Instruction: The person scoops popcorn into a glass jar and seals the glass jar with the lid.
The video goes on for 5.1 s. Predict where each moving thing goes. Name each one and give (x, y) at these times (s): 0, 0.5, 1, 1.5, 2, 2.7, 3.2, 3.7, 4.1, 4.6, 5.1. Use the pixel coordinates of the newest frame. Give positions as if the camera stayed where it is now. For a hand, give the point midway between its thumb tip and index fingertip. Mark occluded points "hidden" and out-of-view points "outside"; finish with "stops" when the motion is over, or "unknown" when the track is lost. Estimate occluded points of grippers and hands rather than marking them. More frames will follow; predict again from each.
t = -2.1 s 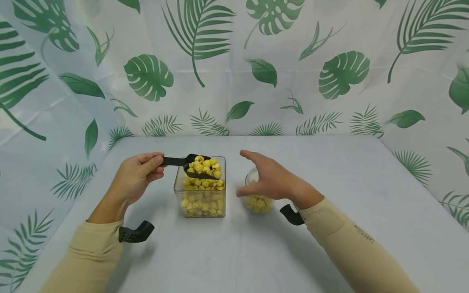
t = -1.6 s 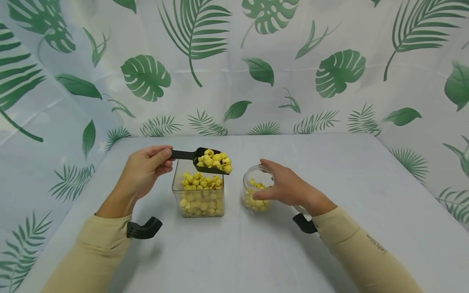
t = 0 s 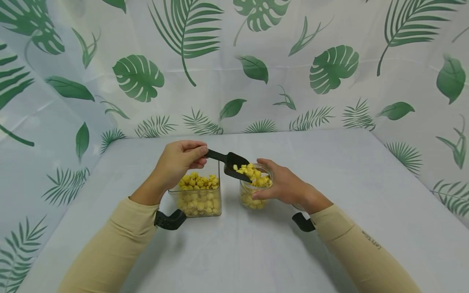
black plastic scoop: (231, 162) (232, 163) (230, 162) (221, 158) (189, 158) (175, 157) (172, 156) (174, 159) (184, 164) (193, 174) (197, 176)
left hand: (216, 147) (218, 147) (216, 147) (204, 143) (170, 143) (159, 145) (163, 139) (176, 139) (188, 148) (197, 161) (199, 165)
right hand: (262, 177) (261, 177) (261, 177) (260, 176) (245, 168) (218, 169) (217, 169) unknown

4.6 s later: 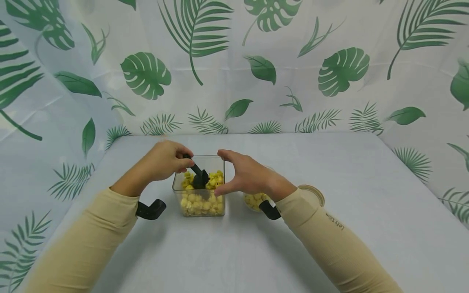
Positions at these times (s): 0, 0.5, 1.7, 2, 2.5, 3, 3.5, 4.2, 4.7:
left hand: (203, 161) (205, 164) (189, 158) (192, 160) (182, 157) (183, 158) (180, 159) (181, 161) (176, 165)

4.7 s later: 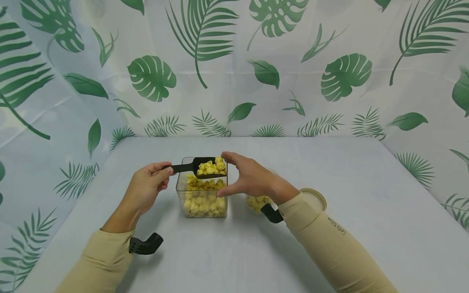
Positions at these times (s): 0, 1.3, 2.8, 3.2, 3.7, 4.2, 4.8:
black plastic scoop: (199, 167) (215, 159) (238, 165) (238, 166) (239, 166) (238, 166) (217, 165)
left hand: (180, 166) (195, 155) (222, 155) (224, 154) (225, 153) (223, 154) (199, 151)
right hand: (227, 172) (267, 179) (269, 180) stops

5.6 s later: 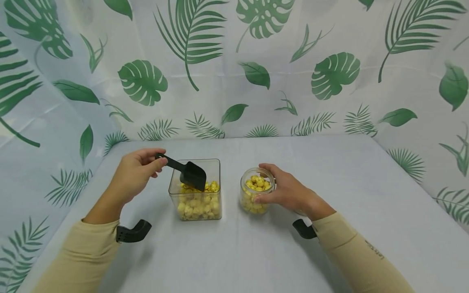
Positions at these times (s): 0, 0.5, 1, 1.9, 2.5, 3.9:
round glass jar: (256, 191) (256, 191) (256, 191) (256, 191) (258, 191) (261, 201)
round beige jar lid: hidden hidden hidden (304, 200) (298, 196) (262, 183)
left hand: (175, 155) (186, 163) (185, 157) (267, 175) (269, 180) (270, 183)
right hand: (264, 181) (264, 181) (276, 182) (308, 194) (306, 193) (262, 182)

